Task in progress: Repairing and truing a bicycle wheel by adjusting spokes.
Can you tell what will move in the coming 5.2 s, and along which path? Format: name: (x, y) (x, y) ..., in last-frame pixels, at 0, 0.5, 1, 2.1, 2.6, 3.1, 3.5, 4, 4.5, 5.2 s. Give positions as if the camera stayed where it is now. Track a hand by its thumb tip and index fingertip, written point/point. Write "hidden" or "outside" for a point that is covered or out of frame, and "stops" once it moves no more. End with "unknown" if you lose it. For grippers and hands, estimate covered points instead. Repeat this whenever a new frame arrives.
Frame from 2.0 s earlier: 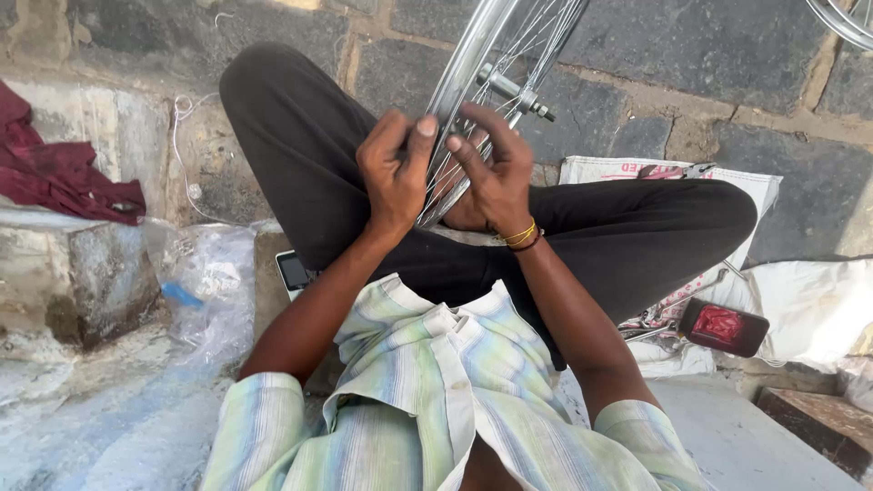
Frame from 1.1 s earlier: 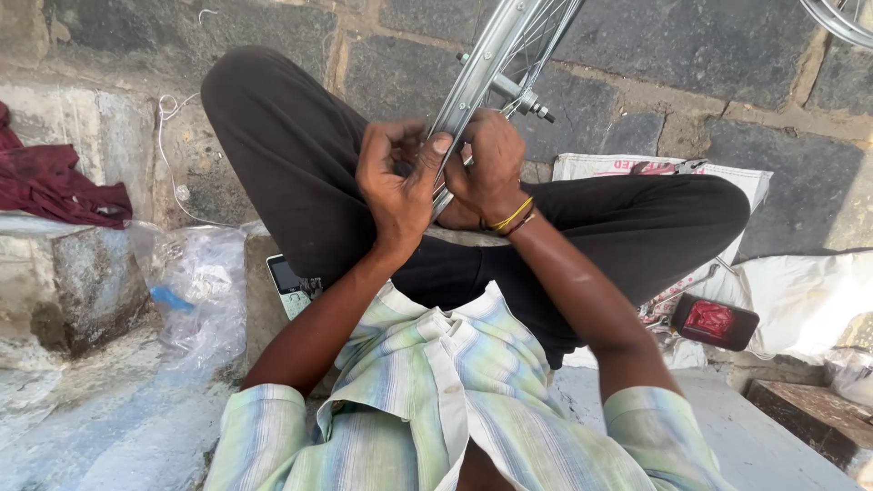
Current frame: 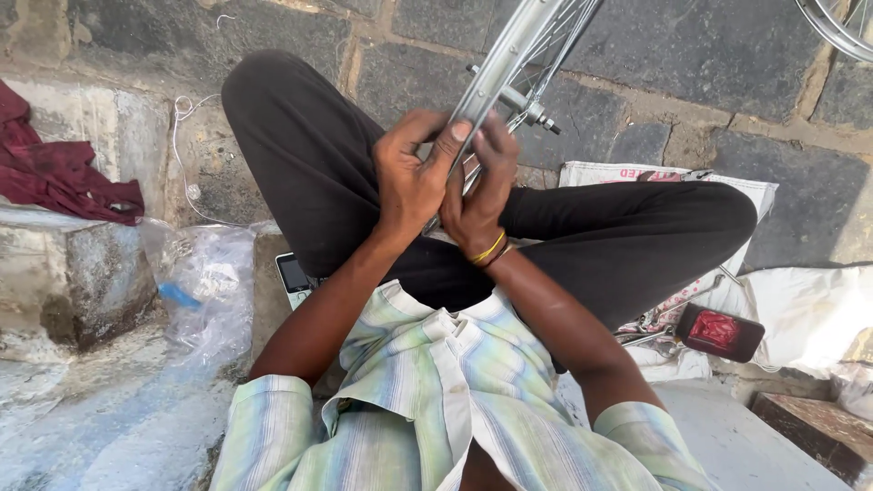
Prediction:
round metal spoke wrench: (494, 131) (511, 118) (501, 142) (496, 148) (500, 156) (489, 155) (493, 152) (498, 149) (514, 119) (482, 158)
left hand: (461, 123)/(451, 127) (469, 143)/(451, 160) (490, 167)/(469, 133) (491, 169)/(466, 141) (506, 142)/(485, 99) (484, 178)/(457, 144) (485, 164)/(469, 123) (490, 165)/(465, 125) (493, 136)/(476, 103) (478, 179)/(454, 138)
right hand: (459, 155)/(477, 134) (502, 140)/(525, 114) (485, 155)/(479, 105) (476, 161)/(465, 111) (481, 150)/(498, 128) (483, 175)/(464, 116) (458, 175)/(484, 147) (489, 144)/(496, 128) (516, 135)/(529, 119) (475, 169)/(457, 112)

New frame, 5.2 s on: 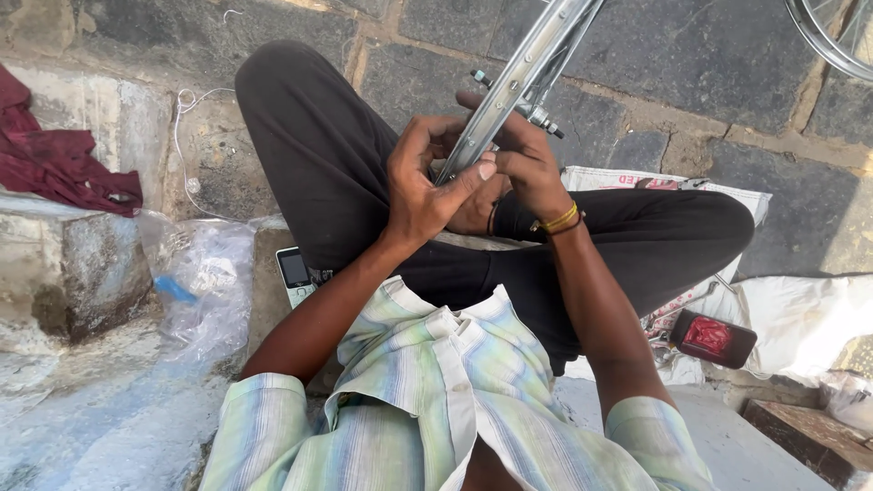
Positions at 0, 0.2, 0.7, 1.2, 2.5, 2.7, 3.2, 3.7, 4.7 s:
silver spoked bicycle wheel: (524, 85) (525, 84) (508, 87) (507, 84) (521, 79) (524, 89) (522, 92) (547, 64) (598, 95)
round metal spoke wrench: (491, 150) (499, 150) (502, 137) (505, 122) (518, 140) (495, 154) (503, 156) (556, 135) (628, 106)
left hand: (487, 169)/(464, 128) (487, 167)/(464, 134) (515, 120)/(481, 86) (497, 134)/(482, 100) (508, 125)/(488, 99) (490, 163)/(461, 127) (494, 177)/(467, 138) (546, 120)/(531, 68) (591, 76)/(594, 46)
right hand: (484, 161)/(468, 103) (473, 154)/(479, 120) (472, 153)/(494, 119) (496, 147)/(513, 131) (505, 133)/(526, 103) (498, 170)/(482, 108) (484, 150)/(488, 134) (529, 116)/(544, 95) (644, 104)/(627, 98)

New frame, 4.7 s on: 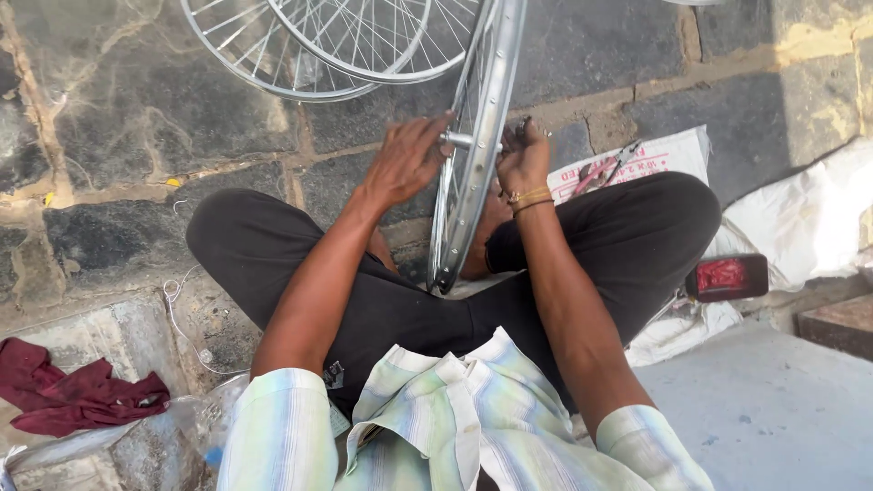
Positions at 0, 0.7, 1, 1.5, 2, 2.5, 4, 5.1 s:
silver spoked bicycle wheel: (477, 139) (473, 142) (468, 147) (473, 150) (470, 150) (464, 105) (673, 121) (673, 121)
silver spoked bicycle wheel: (375, 19) (375, 19) (375, 19) (375, 19) (375, 19) (375, 19) outside (484, 149)
round metal spoke wrench: (520, 128) (537, 124) (533, 127) (532, 132) (531, 135) (621, 105) (720, 79) (552, 113)
left hand: (439, 141)/(442, 111) (436, 122)/(428, 127) (428, 130)/(428, 125) (426, 135)/(429, 127) (436, 120)/(429, 127) (523, 144)/(496, 88) outside (445, 140)/(457, 146)
right hand: (532, 121)/(516, 122) (547, 119)/(536, 127) (544, 122)/(533, 130) (530, 131)/(527, 131) (528, 135)/(524, 134) (619, 109)/(613, 104) (775, 81)/(737, 76) (546, 123)/(549, 122)

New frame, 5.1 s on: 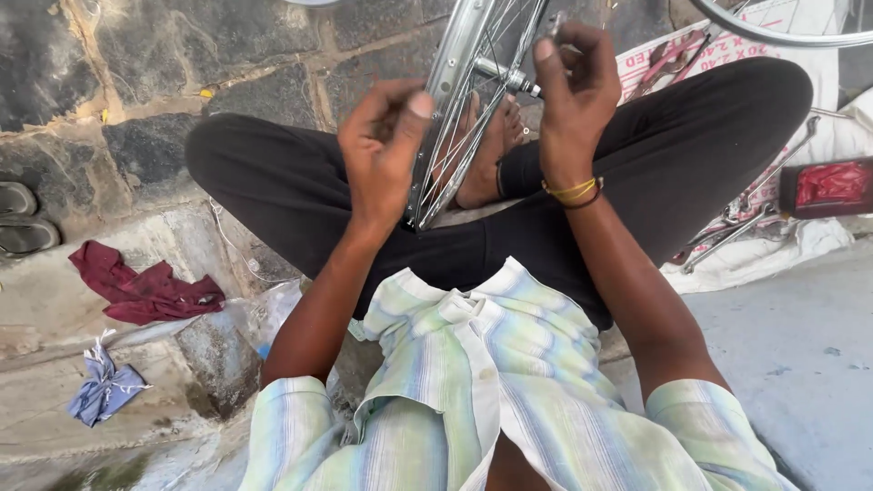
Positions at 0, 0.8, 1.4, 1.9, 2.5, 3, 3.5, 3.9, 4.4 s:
silver spoked bicycle wheel: (480, 82) (411, 100) (392, 100) (391, 102) (392, 94) (396, 84) (413, 87) (396, 79) (400, 82)
round metal spoke wrench: (557, 30) (370, 133) (334, 128) (329, 139) (324, 135) (330, 132) (356, 109) (326, 141) (334, 143)
left hand: (401, 95)/(431, 91) (330, 155)/(332, 166) (298, 144)/(311, 150) (290, 142)/(303, 136) (290, 132)/(304, 131) (295, 128)/(311, 134) (302, 102)/(321, 134) (296, 148)/(308, 150) (312, 151)/(313, 138)
right hand: (545, 46)/(556, 41) (362, 165)/(376, 126) (335, 154)/(342, 111) (337, 141)/(331, 111) (336, 154)/(321, 106) (336, 143)/(333, 110) (357, 121)/(366, 95) (336, 159)/(317, 125) (339, 155)/(339, 133)

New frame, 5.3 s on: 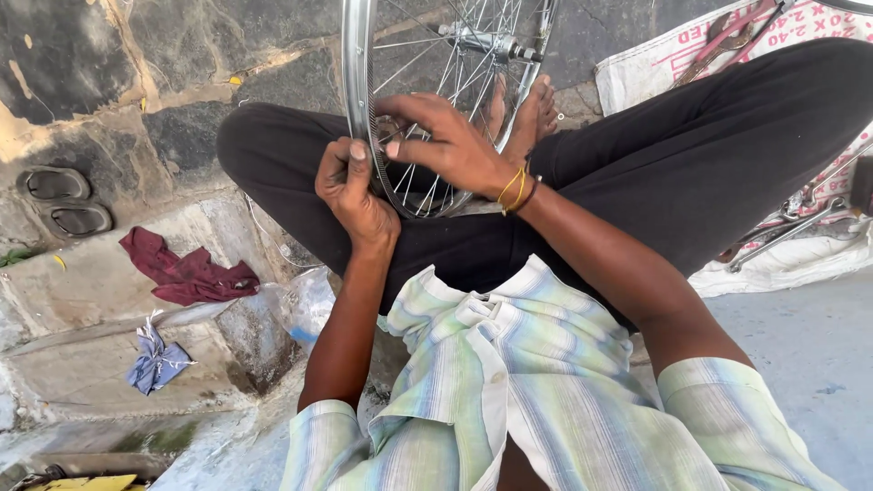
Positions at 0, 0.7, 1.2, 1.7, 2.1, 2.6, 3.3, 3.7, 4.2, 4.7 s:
silver spoked bicycle wheel: (453, 65) (451, 66) (451, 68) (439, 62) (440, 65) (444, 64) (435, 62) (451, 64) (437, 67) (440, 65)
round metal spoke wrench: (390, 132) (379, 139) (383, 141) (384, 114) (366, 126) (365, 126) (354, 128) (401, 113) (371, 141) (377, 147)
left hand: (357, 147)/(369, 164) (343, 135)/(356, 147) (346, 134)/(360, 139) (327, 122)/(356, 133) (337, 139)/(341, 136) (332, 137)/(342, 133) (316, 124)/(315, 113) (350, 135)/(377, 147) (343, 150)/(357, 151) (348, 152)/(359, 150)
right hand: (397, 155)/(385, 109) (385, 162)/(376, 99) (386, 148)/(372, 107) (392, 123)/(398, 100) (369, 135)/(354, 102) (383, 143)/(374, 128) (360, 151)/(352, 119) (403, 128)/(406, 91) (381, 159)/(377, 132) (384, 157)/(371, 118)

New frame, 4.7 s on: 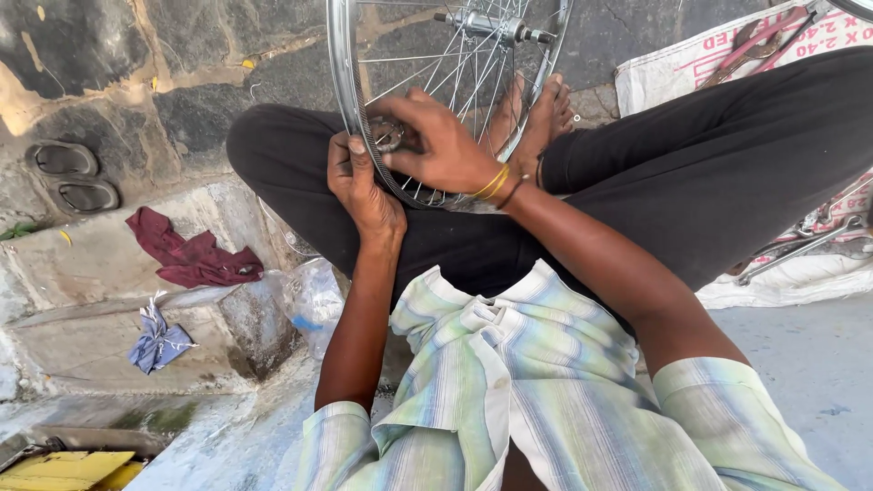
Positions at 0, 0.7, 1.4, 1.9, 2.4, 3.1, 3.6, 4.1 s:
silver spoked bicycle wheel: (453, 52) (456, 52) (460, 45) (457, 47) (464, 42) (458, 34) (451, 31) (442, 38)
round metal spoke wrench: (386, 135) (395, 105) (370, 105) (368, 106) (377, 102) (368, 91) (412, 84) (378, 134)
left hand: (356, 139)/(367, 137) (345, 109)/(362, 124) (337, 112)/(358, 108) (342, 115)/(343, 95) (348, 112)/(363, 114) (305, 99)/(344, 80) (351, 109)/(366, 145) (353, 135)/(363, 140)
right hand: (393, 145)/(380, 105) (391, 129)/(404, 105) (386, 141)/(374, 93) (385, 133)/(382, 109) (385, 122)/(378, 68) (377, 121)/(376, 95) (418, 111)/(427, 74) (388, 137)/(378, 124)

